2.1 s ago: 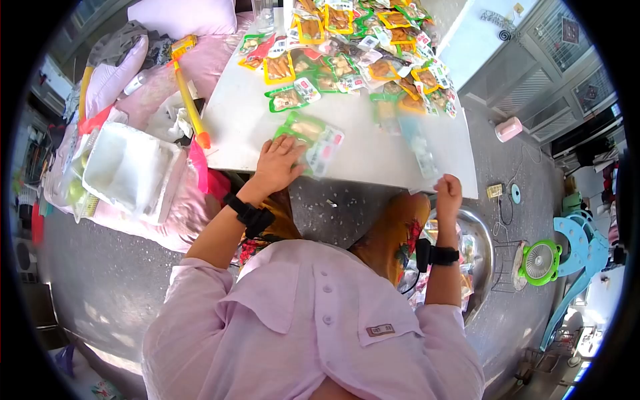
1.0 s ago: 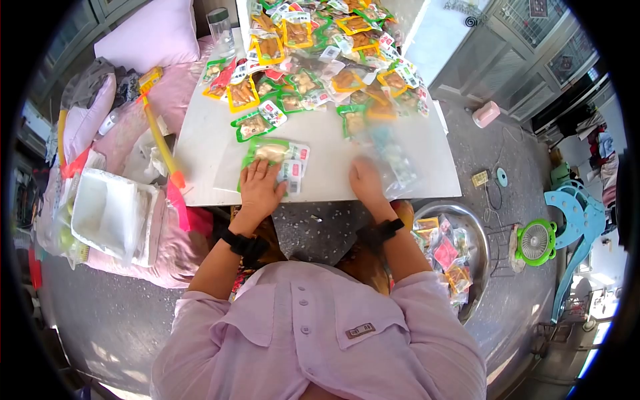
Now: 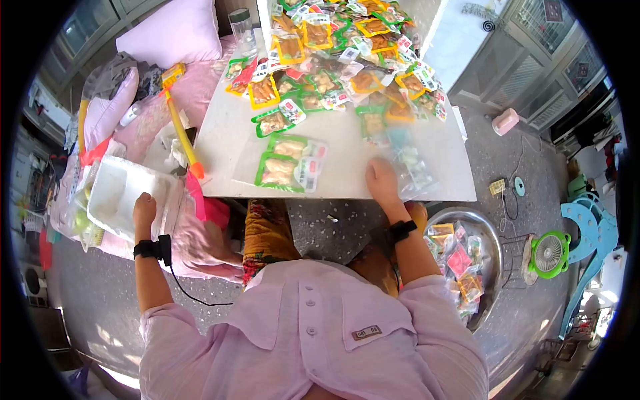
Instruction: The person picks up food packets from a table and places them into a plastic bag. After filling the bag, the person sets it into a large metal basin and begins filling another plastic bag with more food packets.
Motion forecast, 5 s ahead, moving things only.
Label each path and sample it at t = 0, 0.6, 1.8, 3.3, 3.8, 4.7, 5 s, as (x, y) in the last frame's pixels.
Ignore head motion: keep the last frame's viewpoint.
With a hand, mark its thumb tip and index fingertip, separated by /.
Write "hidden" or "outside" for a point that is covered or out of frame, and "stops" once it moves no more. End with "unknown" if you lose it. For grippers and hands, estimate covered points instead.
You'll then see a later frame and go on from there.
clear plastic bag: (140, 197) (136, 199) (317, 177) (301, 157) (286, 155) stops
white translucent food packet: hidden hidden hidden hidden hidden (360, 122) (370, 145)
left hand: (152, 198)/(149, 196) (144, 198)/(143, 200) (321, 177)/(321, 178) (315, 169)/(312, 170) (319, 175)/(316, 175) stops
right hand: (371, 168)/(371, 165) (371, 168)/(371, 164) (328, 170)/(324, 175) (335, 170)/(335, 172) (443, 104)/(443, 102) (376, 135)/(374, 124) (390, 164)/(388, 148)

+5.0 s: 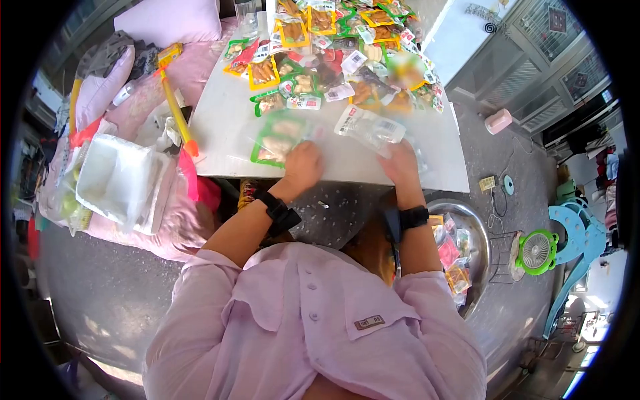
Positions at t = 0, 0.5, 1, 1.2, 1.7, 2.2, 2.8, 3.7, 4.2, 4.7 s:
clear plastic bag: (286, 135) (293, 137) (302, 139) (302, 140) (312, 138) (317, 132) (323, 131) (333, 144) (430, 113) (440, 142)
white translucent food packet: (370, 129) (359, 164) (328, 146) (325, 146) (313, 138) (317, 130) (321, 128) (325, 148) (434, 112) (437, 142)
left hand: (318, 157)/(317, 155) (327, 155)/(325, 154) (338, 162)/(336, 161) (333, 165)/(333, 161) (332, 169)/(332, 165) (332, 164)/(331, 162) (323, 172)/(322, 168) (350, 186)/(351, 176) (315, 167)/(311, 150) (316, 166)/(310, 150)
right hand: (388, 149)/(388, 133) (380, 173)/(376, 161) (349, 161)/(347, 149) (347, 168)/(341, 163) (335, 163)/(333, 161) (340, 160)/(338, 157) (352, 147)/(354, 145) (362, 145)/(366, 148) (457, 90)/(454, 89) (456, 168)/(455, 169)

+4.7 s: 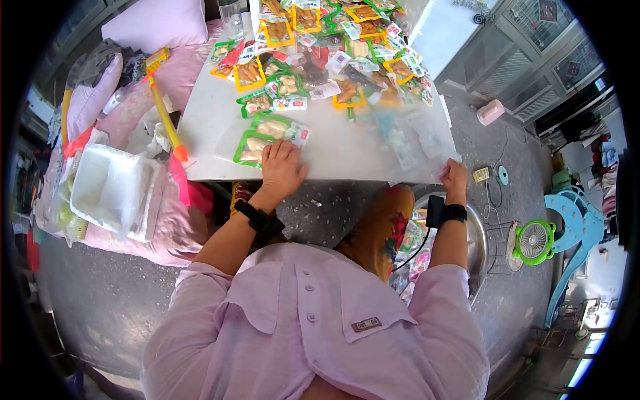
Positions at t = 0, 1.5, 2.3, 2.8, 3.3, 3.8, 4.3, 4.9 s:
clear plastic bag of green food packets: (270, 141) (250, 142) (255, 138) (255, 137) (255, 137) (253, 137) (252, 141) (251, 143)
green food packet with white label: (359, 51) (359, 51) (359, 51) (359, 51) (359, 51) (354, 53) (336, 92) (317, 151)
clear packet of dark food: (314, 71) (314, 71) (313, 68) (299, 100) stops
left hand: (305, 165)/(298, 149) (285, 160)/(281, 150) (287, 162)/(284, 148) (287, 162)/(284, 148) (286, 162)/(284, 148) (286, 163)/(284, 148) (286, 163)/(284, 152) (280, 150)/(274, 155)
right hand: (448, 161)/(447, 161) (277, 111)/(283, 93) (312, 72)/(317, 64) (342, 56)/(347, 56) (365, 74)/(368, 72) (361, 68)/(363, 69) (363, 93)/(362, 85) (348, 146)/(343, 140)

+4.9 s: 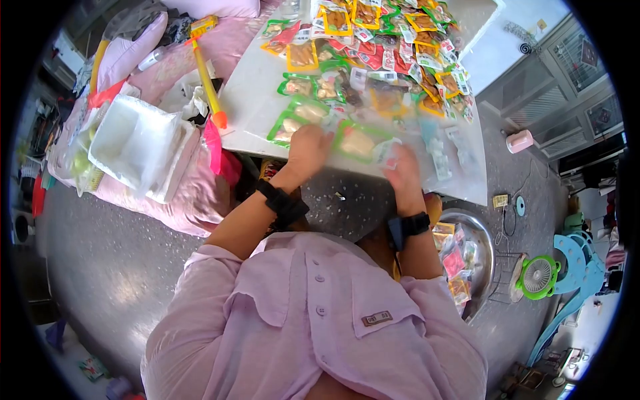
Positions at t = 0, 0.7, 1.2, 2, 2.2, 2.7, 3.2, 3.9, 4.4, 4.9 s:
clear plastic bag of green food packets: (301, 123) (303, 126) (303, 126) (306, 124) (307, 127) (307, 130) (311, 131) (325, 130) (345, 155) (401, 208)
green food packet with white label: (364, 144) (369, 164) (364, 157) (360, 155) (353, 156) (322, 128) (320, 127) (328, 132) (339, 160) (396, 213)
left hand: (329, 136)/(321, 140) (349, 153)/(353, 138) (359, 156)/(364, 150) (328, 146)/(326, 143) (329, 152)/(326, 151) (333, 159)/(333, 153) (326, 174)/(331, 159) (308, 146)/(308, 144) (346, 129)/(339, 128) (370, 186)/(371, 182)
right hand: (395, 145)/(390, 139) (387, 144)/(383, 140) (381, 177)/(374, 168) (378, 162)/(377, 158) (369, 158)/(366, 154) (348, 142)/(345, 138) (364, 138)/(366, 130) (362, 128)/(359, 126) (403, 144)/(407, 126) (442, 220)/(444, 216)

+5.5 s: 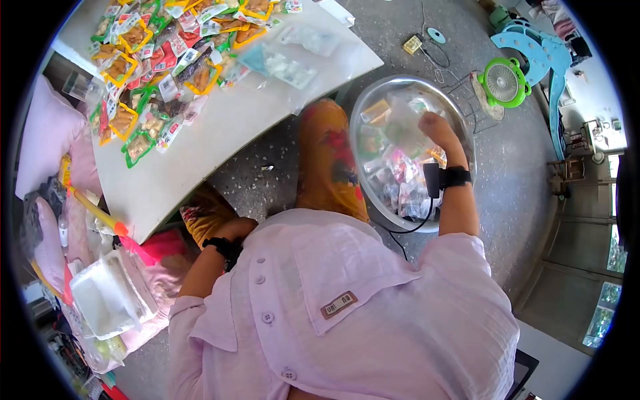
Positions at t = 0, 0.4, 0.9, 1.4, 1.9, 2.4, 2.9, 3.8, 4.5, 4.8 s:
clear plastic bag of green food packets: (400, 130) (413, 135) (402, 113) stops
green food packet with white label: (401, 133) (413, 138) (404, 114) stops
clear plastic bag: hidden hidden hidden hidden hidden hidden (107, 295) (179, 175) (168, 176) (134, 173)
left hand: (258, 234)/(258, 232) (253, 233)/(251, 231) (255, 241)/(257, 233) (257, 241)/(260, 230) (229, 234)/(226, 231) (112, 289)/(104, 289) (102, 288)/(105, 291) (172, 185)/(167, 187) (167, 180)/(172, 182) (150, 185)/(148, 187)
right hand: (420, 125)/(421, 125) (439, 119)/(439, 119) (393, 132)/(392, 130) (357, 97)/(356, 93) (306, 121)/(303, 116) (306, 124)/(303, 120) (301, 126)/(298, 121) (184, 164)/(189, 167) (168, 165)/(173, 170) (183, 130)/(178, 119)

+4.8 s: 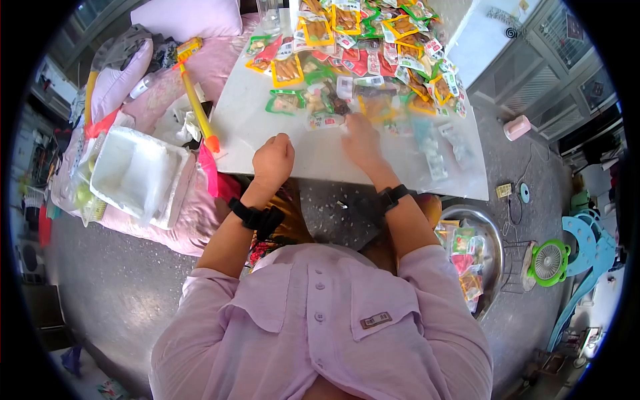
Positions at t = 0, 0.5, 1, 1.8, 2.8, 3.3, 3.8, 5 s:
clear plastic bag: (284, 122) (276, 131) (286, 136) (296, 143) (302, 137) (303, 131) (303, 130) (302, 140)
clear packet of dark food: (338, 104) (349, 111) (367, 154) (356, 164) (308, 135) (306, 129) (305, 130) (310, 136)
clear packet of dark food: (370, 91) (370, 91) (370, 91) (370, 91) (370, 91) (369, 92) (367, 101) (374, 166)
left hand: (288, 144)/(285, 143) (302, 154)/(298, 151) (319, 152)/(315, 148) (330, 159)/(329, 151) (332, 167)/(334, 158) (332, 163)/(333, 159) (332, 165)/(332, 160) (331, 167)/(329, 166)
right hand: (345, 133)/(347, 122) (368, 132)/(365, 125) (399, 162)/(394, 154) (384, 167)/(379, 161) (352, 146)/(351, 144) (344, 96)/(357, 85) (348, 125)/(353, 114) (403, 183)/(402, 173)

